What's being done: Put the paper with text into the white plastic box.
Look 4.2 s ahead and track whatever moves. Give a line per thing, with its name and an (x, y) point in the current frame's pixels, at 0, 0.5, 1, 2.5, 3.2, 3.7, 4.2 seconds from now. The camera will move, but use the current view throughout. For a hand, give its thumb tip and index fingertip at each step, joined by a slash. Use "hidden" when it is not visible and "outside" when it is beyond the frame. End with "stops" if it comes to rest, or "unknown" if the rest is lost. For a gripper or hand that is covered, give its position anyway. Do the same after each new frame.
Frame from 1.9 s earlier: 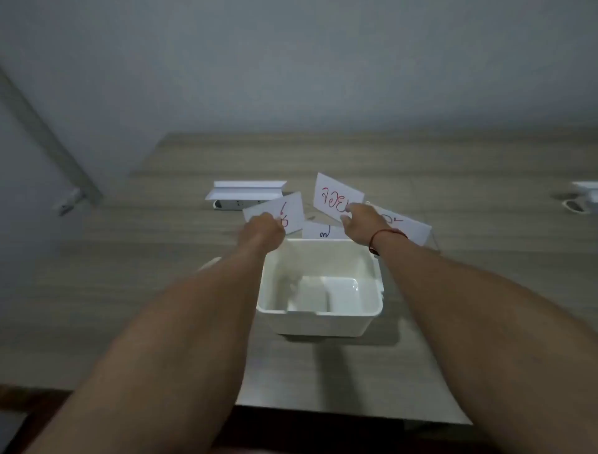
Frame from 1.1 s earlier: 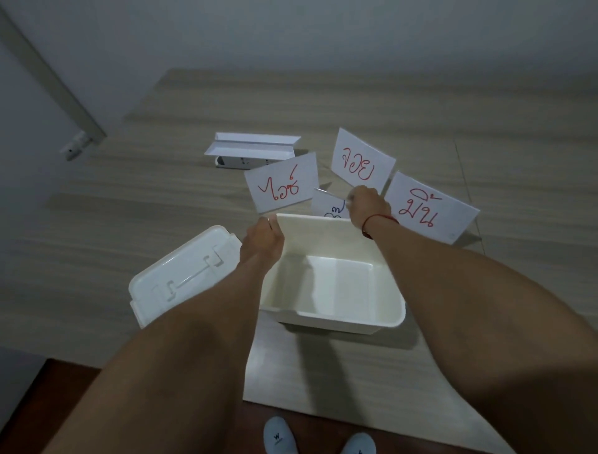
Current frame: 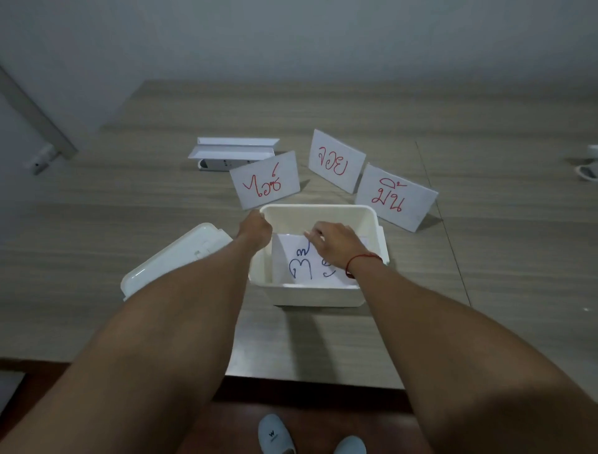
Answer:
white card with blue Thai text: (313, 261) hidden hidden hidden (320, 235) stops
white card with red text ไอซ์: (266, 181) (266, 181) (271, 169) (319, 253) hidden hidden hidden
white card with red text มิ้น: (394, 198) (394, 198) (394, 198) (394, 198) (394, 198) (390, 186) (385, 148)
white plastic box: (319, 256) (319, 256) (318, 260) (322, 238) stops
left hand: (261, 218)/(263, 219) (260, 207)/(258, 212) (265, 163)/(252, 157) (310, 221)/(303, 229) (262, 213)/(259, 217) (271, 190)/(266, 196) (268, 197)/(266, 198)
right hand: (308, 231)/(318, 245) (315, 218)/(323, 228) (312, 228)/(315, 212) (375, 216)/(367, 210) (372, 204)/(365, 198) (397, 188)/(399, 182) (401, 130)/(396, 125)

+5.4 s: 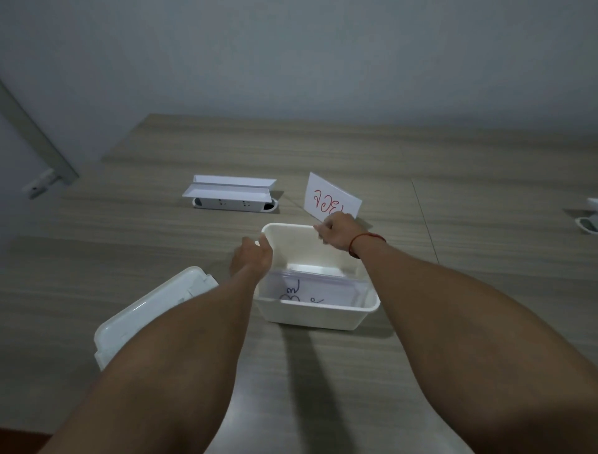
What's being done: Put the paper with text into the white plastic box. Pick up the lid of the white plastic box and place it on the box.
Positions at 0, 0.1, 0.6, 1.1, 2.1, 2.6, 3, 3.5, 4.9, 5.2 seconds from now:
white card with red text จอย: (332, 200) (332, 200) (326, 199) (328, 192) (320, 263) (336, 272) hidden hidden hidden hidden
white plastic lid with handle: (154, 314) (154, 314) (154, 314) (154, 314) (154, 314) (154, 314) (154, 314) (165, 324) (244, 177) (310, 202)
left hand: (261, 236)/(252, 245) (261, 228)/(253, 237) (264, 223)/(251, 245) (263, 225)/(258, 237) (256, 256)/(253, 256) (254, 250)/(250, 253) (188, 237)/(179, 242) (108, 329)/(94, 343) (174, 179)/(155, 192) (240, 182)/(223, 197)
right hand: (315, 225)/(322, 241) (324, 210)/(329, 218) (329, 208)/(343, 190) (348, 195)/(347, 187) (339, 251)/(339, 256) (320, 268)/(326, 274) (268, 220)/(278, 226) (177, 286)/(198, 274) (305, 162)/(313, 161) (380, 185)/(387, 190)

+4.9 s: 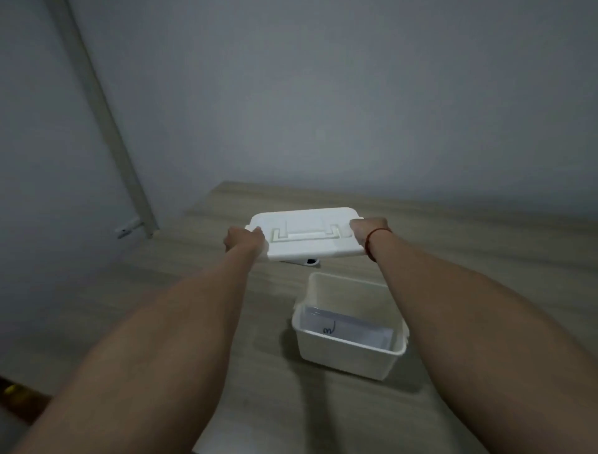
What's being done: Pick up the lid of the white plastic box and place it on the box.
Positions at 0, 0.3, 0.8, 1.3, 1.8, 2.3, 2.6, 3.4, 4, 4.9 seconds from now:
white plastic box: (349, 326) (349, 326) (349, 326) (349, 326) (349, 326) (349, 326) (349, 326) (346, 348) (350, 307) (355, 291)
white plastic lid with handle: (306, 233) (354, 256) (354, 302) (351, 309) (352, 309) (351, 310) (350, 310) (352, 309) (355, 275) (356, 261)
left hand: (261, 229)/(244, 237) (303, 236)/(287, 246) (310, 285)/(297, 291) (308, 291)/(297, 295) (308, 289)/(296, 297) (308, 290)/(287, 299) (310, 289)/(298, 295) (307, 287)/(302, 284) (315, 260)/(312, 268) (336, 276)/(324, 278)
right hand: (352, 226)/(357, 227) (408, 248)/(416, 254) (406, 298)/(414, 303) (403, 309)/(411, 314) (402, 308)/(412, 316) (400, 307)/(410, 327) (396, 304)/(415, 324) (404, 306)/(404, 322) (401, 276)/(401, 280) (384, 286)/(392, 293)

